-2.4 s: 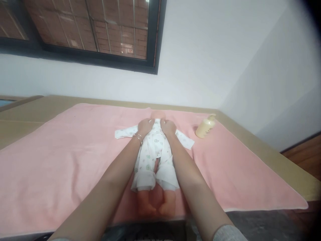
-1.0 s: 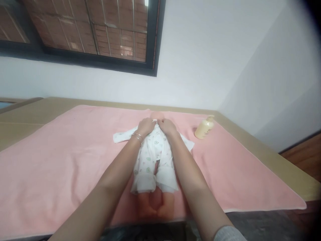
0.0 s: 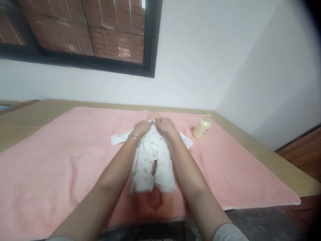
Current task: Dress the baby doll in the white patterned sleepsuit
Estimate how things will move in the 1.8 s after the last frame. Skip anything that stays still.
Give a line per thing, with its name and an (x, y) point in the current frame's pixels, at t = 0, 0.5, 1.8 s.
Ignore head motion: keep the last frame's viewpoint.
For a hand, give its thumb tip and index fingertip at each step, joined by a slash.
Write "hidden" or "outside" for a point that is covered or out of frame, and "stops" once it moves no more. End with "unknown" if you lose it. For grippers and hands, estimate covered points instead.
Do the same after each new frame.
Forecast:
white patterned sleepsuit: (153, 148) (154, 149) (151, 134)
left hand: (154, 121)/(149, 125) (154, 121)/(150, 125) (146, 122)/(146, 126)

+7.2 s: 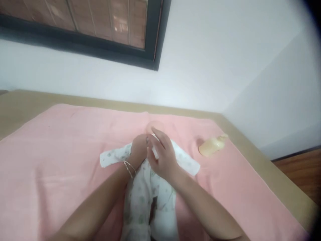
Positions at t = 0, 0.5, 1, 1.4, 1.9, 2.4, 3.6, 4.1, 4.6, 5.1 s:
white patterned sleepsuit: (153, 171) (149, 173) (147, 167) (144, 166) (160, 163) stops
right hand: (148, 150)/(142, 140) (152, 152)/(150, 139) (153, 153)/(152, 137) (149, 155)/(149, 139) (185, 138)/(184, 124) (226, 139)/(231, 120) (227, 130)/(227, 118) unknown

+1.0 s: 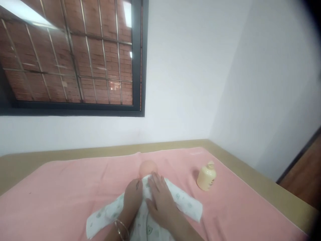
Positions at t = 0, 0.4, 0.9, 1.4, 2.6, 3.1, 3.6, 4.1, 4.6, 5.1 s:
white patterned sleepsuit: (147, 224) (144, 222) (160, 213) stops
left hand: (141, 182)/(142, 188) (140, 181)/(141, 186) (144, 177)/(144, 176) (213, 162)/(216, 165) (189, 164)/(192, 166) unknown
right hand: (151, 200)/(148, 179) (146, 203)/(145, 183) (176, 175)/(173, 160) (216, 167)/(212, 148) (210, 158)/(207, 147) unknown

